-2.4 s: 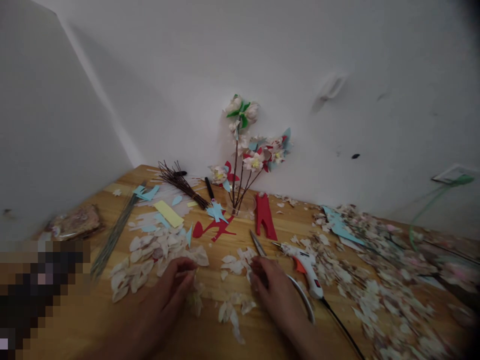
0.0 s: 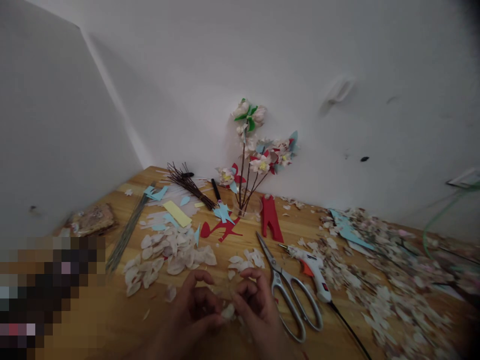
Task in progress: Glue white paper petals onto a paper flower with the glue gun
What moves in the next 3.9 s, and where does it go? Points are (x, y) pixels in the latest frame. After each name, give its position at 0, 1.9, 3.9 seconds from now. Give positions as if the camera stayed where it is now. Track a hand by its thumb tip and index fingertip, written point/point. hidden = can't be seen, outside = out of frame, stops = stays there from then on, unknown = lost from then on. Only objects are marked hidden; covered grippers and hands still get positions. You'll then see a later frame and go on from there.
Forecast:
white paper petal: (228, 312) (204, 278) hidden
left hand: (226, 316)/(210, 287) (201, 269)/(191, 264) (200, 276)/(191, 265)
right hand: (234, 292)/(239, 278) (314, 278)/(319, 273) unknown

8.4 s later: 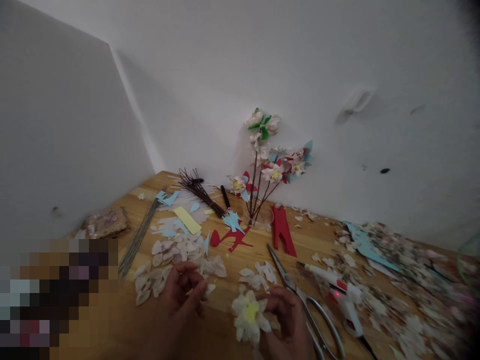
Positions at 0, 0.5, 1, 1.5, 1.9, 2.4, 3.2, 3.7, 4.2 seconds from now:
white paper flower with yellow center: (251, 314) (253, 311) (247, 314) (237, 341) (238, 347) (244, 329) (260, 306) (261, 302) (258, 299)
white paper petal: (211, 288) (218, 300) (216, 293) (225, 324) (223, 322) (222, 312) (222, 305) (223, 305) (219, 297)
left hand: (205, 279)/(194, 269) (210, 288)/(202, 278) (211, 283)/(204, 273) (226, 309)/(224, 293) (226, 311)/(224, 297) (220, 308)/(224, 295) (220, 298)/(218, 287) (222, 297)/(215, 285) (218, 288)/(208, 277)
right hand: (257, 316)/(269, 293) (258, 313)/(274, 299) (252, 322)/(267, 302) (239, 349)/(251, 317) (243, 350)/(247, 323) (253, 334)/(262, 311) (257, 318)/(279, 296) (259, 311)/(279, 289) (253, 308)/(275, 284)

